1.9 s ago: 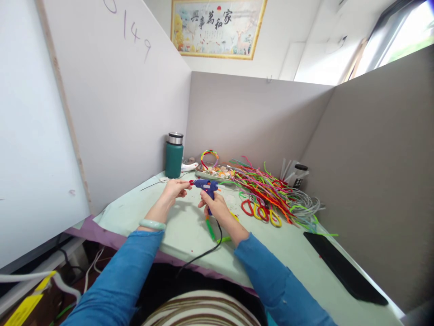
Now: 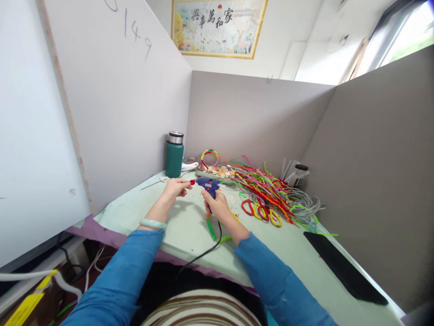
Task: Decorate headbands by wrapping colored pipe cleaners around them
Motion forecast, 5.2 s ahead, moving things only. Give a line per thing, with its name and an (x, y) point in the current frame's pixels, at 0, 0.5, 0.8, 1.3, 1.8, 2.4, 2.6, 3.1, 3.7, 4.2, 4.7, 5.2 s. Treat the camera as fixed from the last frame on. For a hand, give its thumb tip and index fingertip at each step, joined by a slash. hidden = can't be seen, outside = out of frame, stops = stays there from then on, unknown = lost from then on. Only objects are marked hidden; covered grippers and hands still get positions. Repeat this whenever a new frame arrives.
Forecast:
blue hot glue gun: (210, 186) (208, 187) (210, 185) (175, 188) stops
small red decoration: (193, 182) (191, 181) (190, 180) (168, 167) (217, 191) (213, 196) (213, 196) (214, 196) (216, 184) (218, 188) (216, 184) (218, 185)
multicolored wrapped headband with green ends: (218, 227) (218, 227) (218, 227) (218, 227) (222, 223) (219, 217) (219, 217) (220, 216) (223, 205) stops
left hand: (194, 184)/(191, 184) (193, 182)/(190, 184) (191, 181)/(189, 182) (167, 169)/(166, 169) (216, 193)/(215, 194) (210, 196)/(212, 197) (210, 196)/(212, 198) (214, 195)/(213, 197) (217, 186)/(217, 182) (218, 185)/(219, 184) (220, 187)/(217, 177) (217, 187)/(220, 182)
right hand: (203, 191)/(206, 201) (201, 193)/(204, 204) (203, 190)/(205, 199) (177, 192)/(181, 188) (228, 213)/(232, 214) (228, 202)/(229, 204) (228, 202)/(229, 204) (229, 201)/(229, 203) (232, 192)/(231, 194) stops

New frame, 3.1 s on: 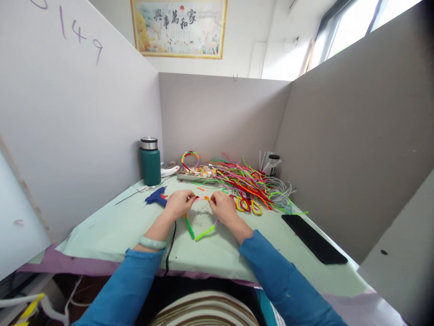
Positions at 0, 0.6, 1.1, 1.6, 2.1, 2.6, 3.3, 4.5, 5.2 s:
small red decoration: (196, 197) (195, 185) (197, 190) (195, 186) (197, 186) (188, 185) (194, 179) stops
multicolored wrapped headband with green ends: (201, 217) (201, 206) (200, 205) (201, 204) (201, 205) (197, 202) (202, 195) stops
left hand: (196, 197)/(195, 199) (196, 188)/(196, 183) (196, 187)/(198, 185) (198, 188)/(196, 178) (196, 189)/(199, 183) (188, 186)/(189, 182) (193, 187)/(193, 188) (191, 185)/(190, 188) (190, 184)/(191, 184)
right hand: (211, 200)/(212, 202) (212, 191)/(212, 193) (211, 192)/(210, 192) (213, 191)/(212, 191) (212, 191)/(212, 191) (206, 194)/(212, 185) (216, 188)/(216, 192) (218, 187)/(214, 190) (216, 189)/(214, 194)

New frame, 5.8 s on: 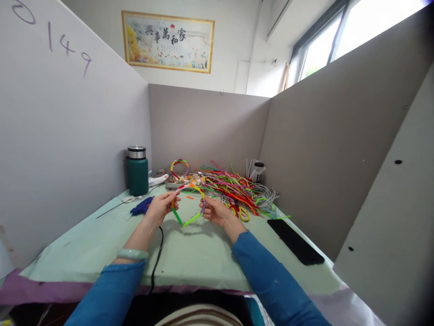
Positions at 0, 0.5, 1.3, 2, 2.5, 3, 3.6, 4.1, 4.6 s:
small red decoration: (181, 187) (181, 191) (188, 193) (186, 191) (181, 192) (183, 196) (181, 197) stops
multicolored wrapped headband with green ends: (189, 205) (188, 210) (189, 213) (189, 209) (186, 210) (189, 213) (186, 215) stops
left hand: (178, 194)/(179, 194) (181, 197)/(179, 199) (185, 196)/(185, 198) (181, 195)/(183, 197) (179, 196)/(178, 200) (180, 202)/(179, 206) (177, 203)/(177, 209) stops
right hand: (204, 197)/(203, 202) (201, 202)/(201, 206) (202, 208)/(202, 211) (201, 205)/(200, 208) (200, 204)/(200, 205) (201, 207)/(201, 209) (206, 202)/(207, 203) (203, 206)/(205, 204) (212, 198)/(211, 192)

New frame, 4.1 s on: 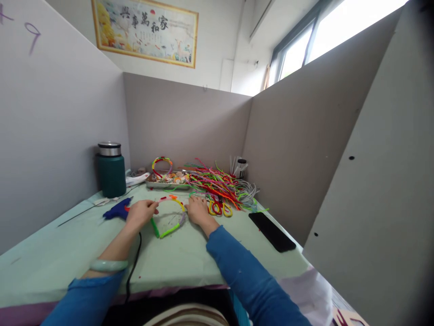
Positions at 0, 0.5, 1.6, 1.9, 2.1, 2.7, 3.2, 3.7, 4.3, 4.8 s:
small red decoration: (163, 198) (164, 199) (164, 196) (160, 190) (161, 191) (163, 188) (164, 186) (163, 192) (162, 192) (155, 198)
multicolored wrapped headband with green ends: (169, 216) (169, 217) (169, 214) (169, 208) (170, 207) (173, 204) (173, 201) (174, 199) (174, 200) (171, 202)
left hand: (159, 204)/(158, 211) (159, 204)/(159, 212) (158, 202)/(159, 208) (156, 197)/(157, 203) (160, 195)/(159, 200) (160, 196)/(162, 197) (158, 194)/(162, 194) (161, 197)/(162, 194) (160, 197)/(161, 192) (166, 198)/(165, 192)
right hand: (186, 205)/(189, 203) (196, 196)/(194, 190) (198, 191)/(195, 197) (187, 196)/(184, 202) (185, 199)/(185, 202) (189, 197)/(188, 197) (192, 197)/(190, 197) (191, 196)/(190, 194) (190, 196)/(190, 196) (185, 200)/(184, 199)

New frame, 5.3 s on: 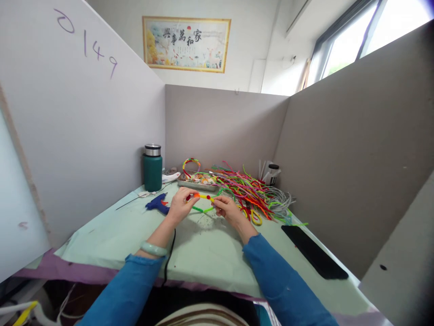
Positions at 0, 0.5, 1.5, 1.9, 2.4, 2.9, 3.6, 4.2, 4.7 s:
small red decoration: (189, 197) (195, 190) stops
left hand: (198, 197)/(199, 196) (196, 196)/(192, 185) (194, 198)/(193, 202) stops
right hand: (215, 202)/(213, 201) (221, 196)/(220, 197) (214, 201)/(213, 203) (213, 201)/(212, 203) (215, 201)/(213, 203) (218, 198)/(214, 199) (215, 201)/(213, 201) stops

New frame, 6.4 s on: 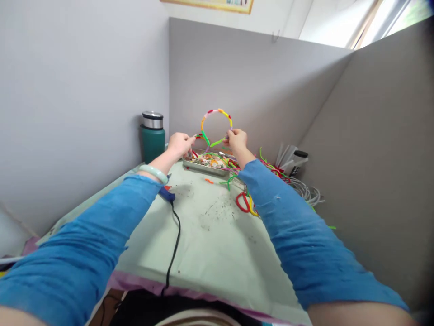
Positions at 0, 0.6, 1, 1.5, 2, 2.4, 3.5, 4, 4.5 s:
small red decoration: (210, 111) (193, 135) (190, 137) hidden hidden hidden hidden hidden hidden
multicolored wrapped headband with green ends: (217, 128) (199, 144) stops
bare gray headband: hidden hidden hidden hidden (303, 187) (305, 195) (303, 191) (322, 195) (299, 184)
left hand: (195, 139)/(193, 147) (214, 183)/(208, 190) (216, 196)/(210, 197) (223, 203)/(215, 205) (238, 211)/(227, 216) (245, 213)/(232, 217) (242, 215)/(230, 218) (239, 213)/(228, 216) (238, 212)/(228, 216)
right hand: (228, 132)/(225, 133) (206, 144)/(206, 145) (209, 148)/(208, 149) (262, 145)/(267, 154) (317, 180)/(317, 184) (316, 193)/(324, 203) (313, 197)/(311, 198) (340, 194)/(322, 196) (307, 180)/(307, 180)

